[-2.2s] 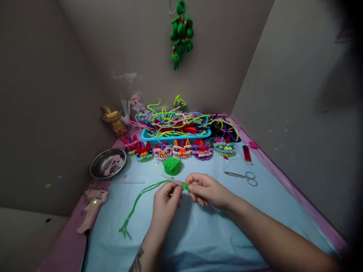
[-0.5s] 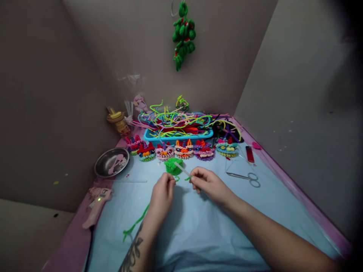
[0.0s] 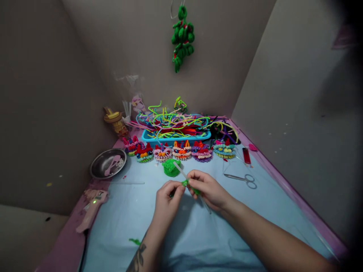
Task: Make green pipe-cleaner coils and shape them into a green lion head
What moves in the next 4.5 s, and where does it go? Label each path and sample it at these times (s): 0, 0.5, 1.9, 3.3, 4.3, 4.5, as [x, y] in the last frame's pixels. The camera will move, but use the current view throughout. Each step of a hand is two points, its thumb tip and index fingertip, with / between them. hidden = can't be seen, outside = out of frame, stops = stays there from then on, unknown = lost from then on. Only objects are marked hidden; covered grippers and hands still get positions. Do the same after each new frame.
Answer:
right hand: [186, 181]/[188, 183] [186, 184]/[187, 185] [186, 190]/[185, 185] [190, 184]/[189, 187] [189, 190]/[189, 168] [188, 188]/[188, 169]

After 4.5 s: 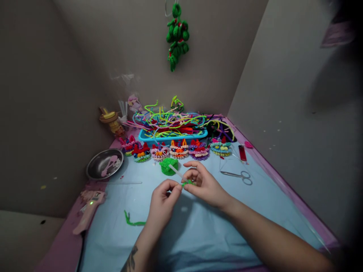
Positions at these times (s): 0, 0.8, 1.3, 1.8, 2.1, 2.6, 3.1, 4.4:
green pipe cleaner: [184, 184] [184, 186] [182, 188] [183, 186] [184, 185] [184, 190] [186, 191] [184, 200]
translucent plastic rod: [186, 181] [187, 183] [187, 182] [189, 182] [192, 178] [193, 179] [194, 182] [194, 187]
left hand: [181, 186]/[181, 192] [178, 186]/[176, 194] [178, 189]/[177, 194] [180, 188]/[178, 193] [181, 187]/[183, 193] [182, 186]/[185, 195] [188, 195]/[184, 202] [186, 200]/[185, 207]
right hand: [184, 187]/[184, 167] [187, 188]/[182, 175] [185, 186]/[186, 173] [188, 187]/[190, 174] [187, 181]/[191, 171] [189, 183]/[192, 173] [189, 185]/[191, 176] [190, 191]/[192, 182]

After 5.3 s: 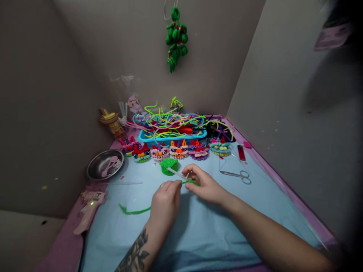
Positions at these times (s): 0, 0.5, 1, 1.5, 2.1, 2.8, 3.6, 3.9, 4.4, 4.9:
translucent plastic rod: [188, 181] [183, 179] [183, 179] [181, 182] [184, 178] stops
left hand: [178, 188]/[183, 183] [179, 186]/[183, 184] [181, 183]/[182, 185] [177, 180]/[179, 189] [179, 182]/[181, 184] [180, 182]/[181, 187] [178, 181]/[181, 185] [178, 179]/[181, 186] [178, 180]/[182, 184] [180, 181]/[184, 184]
right hand: [185, 185]/[183, 176] [184, 179]/[186, 185] [186, 179]/[182, 178] [183, 184]/[179, 179] [186, 179]/[184, 181] [185, 183]/[180, 177] [187, 179]/[185, 174] [189, 181]/[186, 183] [185, 182]/[178, 179] [187, 178]/[182, 178]

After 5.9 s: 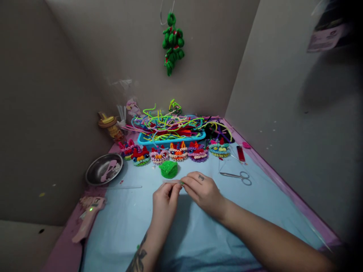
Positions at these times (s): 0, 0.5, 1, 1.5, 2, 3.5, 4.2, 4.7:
green pipe cleaner: [181, 183] [184, 184] [185, 180] [186, 182] [183, 181] [182, 180] [175, 177] [177, 180]
translucent plastic rod: [182, 182] [184, 183] [185, 179] [188, 183] [184, 181] [184, 180] [175, 177] [175, 180]
left hand: [179, 184]/[183, 186] [178, 183]/[180, 187] [180, 182]/[182, 182] [183, 181]/[184, 185] [177, 180]/[179, 181] [176, 177]/[177, 187] [164, 177]/[166, 176] [168, 181]/[168, 177]

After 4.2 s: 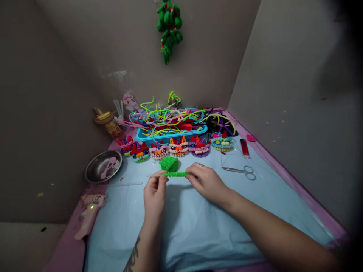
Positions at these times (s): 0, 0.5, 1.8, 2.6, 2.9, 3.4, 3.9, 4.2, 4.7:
left hand: [164, 175]/[166, 173] [168, 178]/[167, 174] [170, 178]/[171, 176] [165, 176]/[170, 181] [161, 175]/[166, 173] [163, 175]/[166, 182] [163, 177]/[170, 182] [163, 176]/[170, 176] [163, 177]/[168, 181]

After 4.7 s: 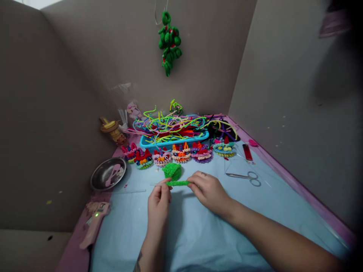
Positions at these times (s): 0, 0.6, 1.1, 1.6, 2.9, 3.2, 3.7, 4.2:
left hand: [167, 183]/[172, 188] [165, 185]/[171, 192] [162, 185]/[168, 184] [165, 186]/[170, 184] [165, 187]/[163, 187] [166, 189]/[166, 189] [169, 189]/[168, 188] [166, 188]/[165, 184]
right hand: [190, 184]/[185, 184] [193, 182]/[190, 184] [189, 186]/[184, 179] [191, 187]/[188, 188] [189, 185]/[188, 192] [189, 183]/[189, 190] stops

